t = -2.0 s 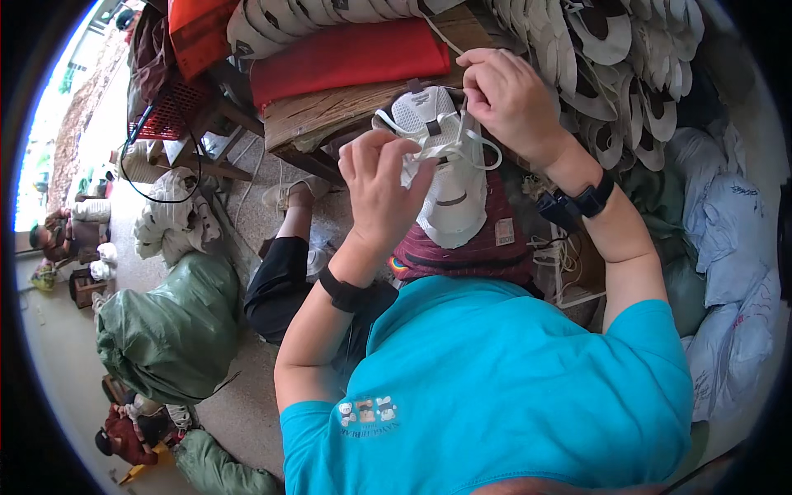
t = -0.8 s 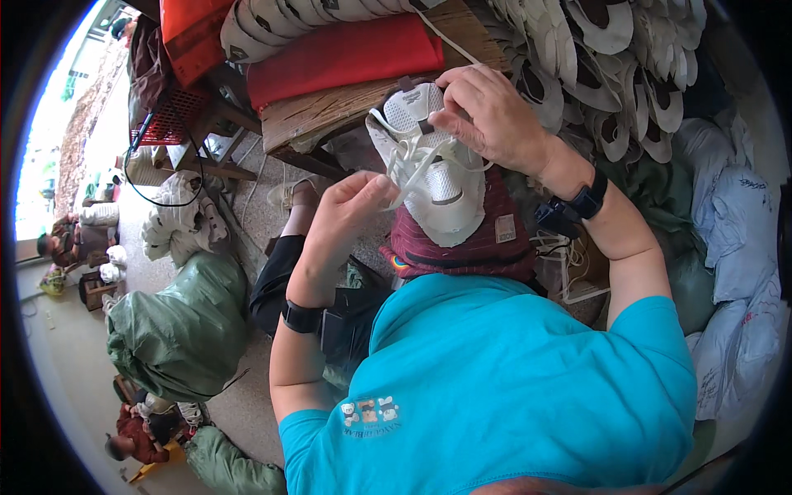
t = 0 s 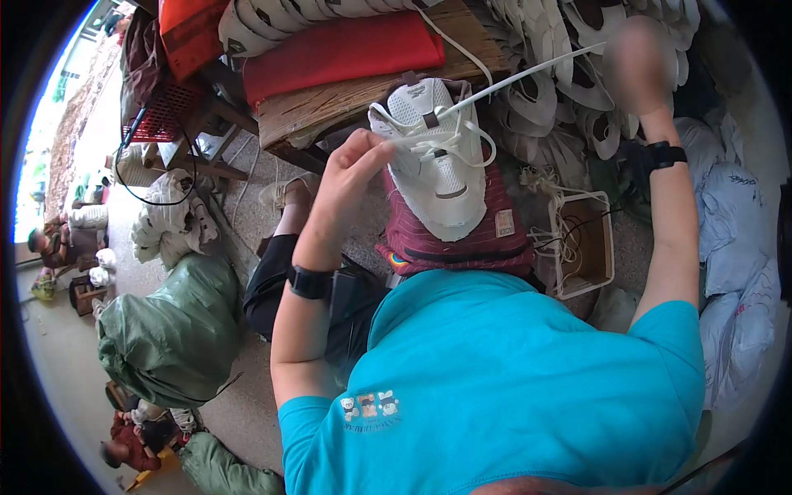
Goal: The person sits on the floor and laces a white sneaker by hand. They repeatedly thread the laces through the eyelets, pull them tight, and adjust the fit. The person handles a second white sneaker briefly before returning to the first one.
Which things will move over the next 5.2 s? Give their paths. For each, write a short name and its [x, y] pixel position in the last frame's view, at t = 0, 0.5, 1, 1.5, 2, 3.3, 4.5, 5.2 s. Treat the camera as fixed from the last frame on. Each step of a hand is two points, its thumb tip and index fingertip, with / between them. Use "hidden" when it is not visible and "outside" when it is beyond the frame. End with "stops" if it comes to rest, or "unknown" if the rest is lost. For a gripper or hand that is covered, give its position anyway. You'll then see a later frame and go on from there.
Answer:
white shoelace: [455, 111] [442, 130] [435, 134] [404, 128] [415, 138] [421, 130] [416, 131] [425, 148]
left hand: [389, 148]/[392, 156] [399, 128]/[394, 108] [380, 121]/[370, 120] [248, 152]/[242, 145] [380, 143]/[369, 135] [335, 133]/[331, 137] [329, 148]/[335, 170] [341, 196]/[340, 191]
right hand: [622, 36]/[626, 33] [483, 136]/[492, 132] [475, 122]/[478, 114] [477, 122]/[475, 110] [458, 126]/[446, 112] [471, 127]/[469, 115] [457, 108]/[456, 101] [503, 137]/[500, 139]

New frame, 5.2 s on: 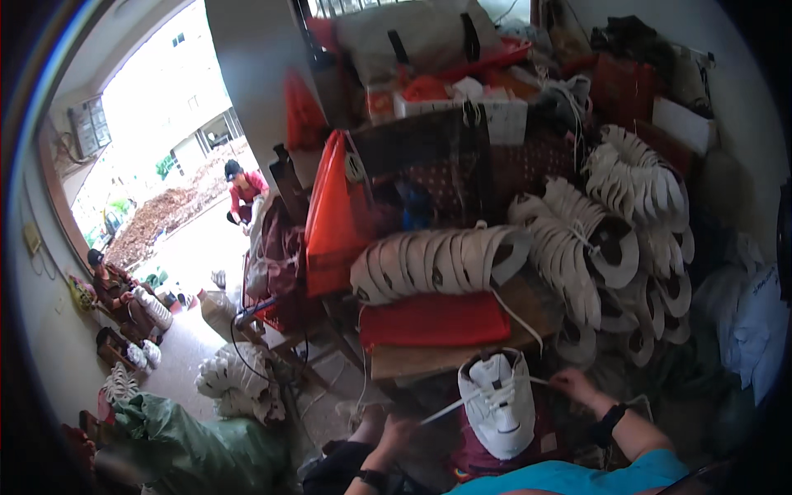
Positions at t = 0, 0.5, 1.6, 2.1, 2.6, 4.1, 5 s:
white shoelace: [490, 394] [498, 382] [490, 388] [498, 389] [493, 391] [498, 378] [496, 392]
left hand: [416, 425]/[415, 420] [407, 406]/[411, 413] [431, 398]/[436, 387] [470, 390]/[474, 394] [466, 389]/[465, 396] [485, 362]/[484, 365] [481, 353]/[487, 346]
right hand: [551, 379]/[549, 380] [595, 351]/[592, 348] [528, 358]/[524, 358] [524, 371]/[525, 374] [518, 372]/[524, 371] [506, 359]/[512, 362] [474, 339]/[473, 337]

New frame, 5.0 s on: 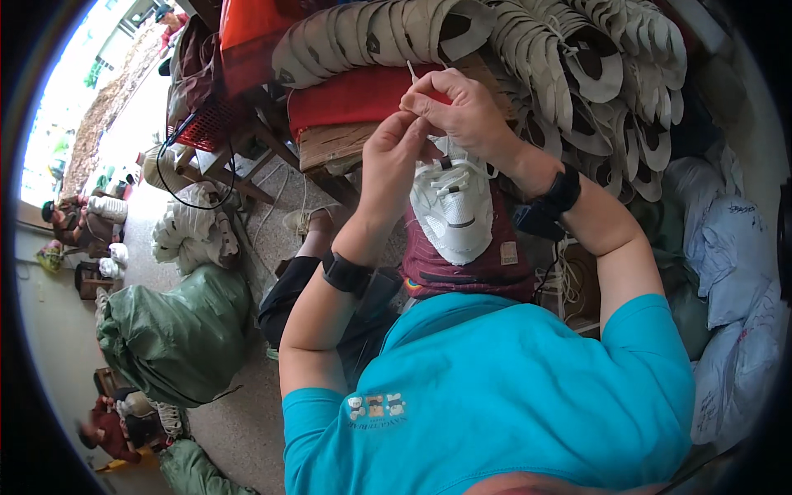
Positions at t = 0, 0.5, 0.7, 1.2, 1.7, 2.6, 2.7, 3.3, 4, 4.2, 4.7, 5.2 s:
left hand: [422, 122]/[431, 115] [438, 158]/[442, 149] [366, 133]/[385, 145] [367, 162]/[372, 158] [391, 165]/[392, 167] [403, 170]/[394, 175] [404, 168]/[395, 173] [409, 165]/[402, 166] [412, 163]/[407, 160] [412, 162]/[404, 162] [426, 128]/[426, 132] [415, 143]/[415, 136]
right hand: [410, 100]/[410, 102] [405, 138]/[403, 144] [462, 89]/[445, 83] [486, 143]/[485, 144] [478, 142]/[476, 135] [482, 150]/[467, 141] [483, 150]/[468, 141] [476, 154]/[468, 147] [466, 147]/[473, 148] [463, 149]/[475, 148] [445, 121]/[445, 127] [465, 126]/[450, 144]

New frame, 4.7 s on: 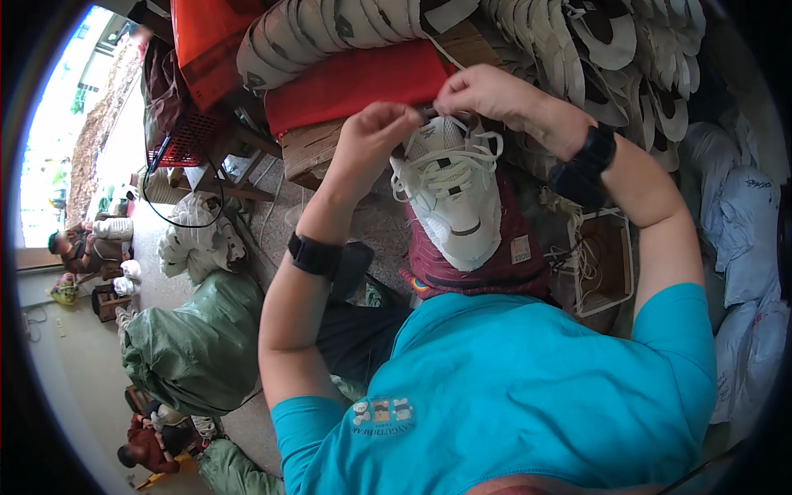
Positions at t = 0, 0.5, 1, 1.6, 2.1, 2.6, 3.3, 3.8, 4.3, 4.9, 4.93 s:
white sneaker upper, laced: [452, 193] [454, 189] [492, 221] [450, 153] [343, 90] [340, 116] [355, 121] [359, 118] [356, 108] [321, 68] [321, 67]
white shoelace: [447, 165] [449, 164] [478, 249] [377, 199] [323, 137] [323, 160] [340, 170] [352, 178] [343, 176] hidden hidden
long white bundling cord: hidden hidden [263, 114] [263, 114] [263, 114] [265, 130] [271, 163] [256, 127] [330, 137] [337, 65] [339, 60]
left hand: [415, 118]/[416, 121] [407, 132]/[407, 122] [442, 161]/[442, 140] [262, 144]/[269, 135] [301, 147]/[282, 139] [286, 152]/[291, 147] [285, 151]/[297, 147] [284, 120]/[307, 118] [293, 116]/[309, 104] [235, 96]/[254, 78] [235, 95]/[255, 76]
right hand: [437, 105]/[439, 111] [462, 107]/[447, 128] [525, 122]/[480, 165] [610, 112]/[422, 104] [339, 73]/[331, 80] [325, 103]/[322, 109] [321, 87]/[301, 111] [317, 101]/[305, 129] [350, 163]/[353, 124] [390, 78]/[394, 75] [384, 74]/[386, 68]

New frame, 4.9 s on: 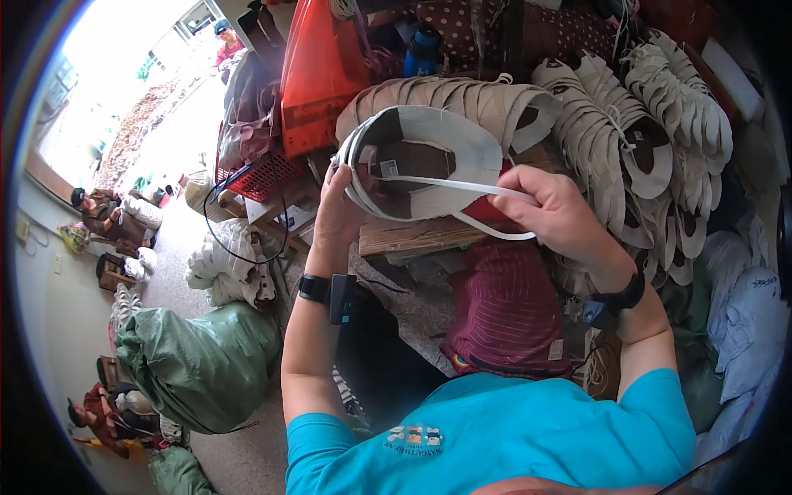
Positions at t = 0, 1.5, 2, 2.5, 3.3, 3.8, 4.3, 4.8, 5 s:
white sneaker upper, laced: [418, 163] [391, 73] stops
white sneaker upper, unlaced: hidden [348, 333] [348, 333] [341, 333] [224, 353] [458, 292] [490, 306] [498, 306] [491, 295]
long white bundling cord: [468, 187] [475, 126] [453, 167] stops
left hand: [340, 164]/[360, 152] [334, 405]/[338, 404] [360, 367]/[361, 367] [343, 337]/[345, 336] [220, 367]/[209, 349] [438, 309]/[455, 283] [451, 286]/[434, 258] [480, 286]/[462, 248] [440, 280]/[427, 252]
right hand: [493, 205]/[490, 196] [519, 158]/[507, 146] [529, 225]/[522, 217] [554, 238]/[548, 225] [497, 254]/[487, 236] [524, 235]/[449, 254] [504, 248]/[491, 253] [495, 251]/[505, 246] [538, 245]/[520, 255]

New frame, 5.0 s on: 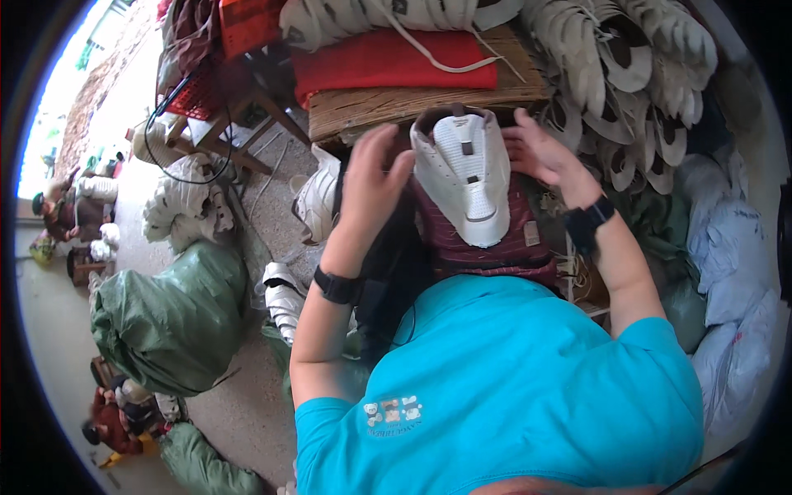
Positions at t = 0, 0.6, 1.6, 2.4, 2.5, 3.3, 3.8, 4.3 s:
white sneaker upper, unlaced: [318, 198] [298, 156] [339, 139] stops
white shoelace: hidden hidden [576, 220] [553, 193] [530, 176] [434, 245] [483, 107] [475, 103]
left hand: [404, 157]/[387, 127] [316, 195]/[301, 192] [391, 191]/[396, 187] [422, 203]/[428, 190] [453, 198]/[458, 173] [471, 200]/[472, 207] [417, 152]/[399, 126] [465, 134]/[443, 108]
right hand: [512, 120]/[492, 136] [542, 184]/[535, 186] [583, 218]/[585, 219] [553, 173]/[550, 176] [535, 178]/[530, 177] [477, 183]/[457, 158] [506, 85]/[495, 91] [487, 85]/[481, 93]

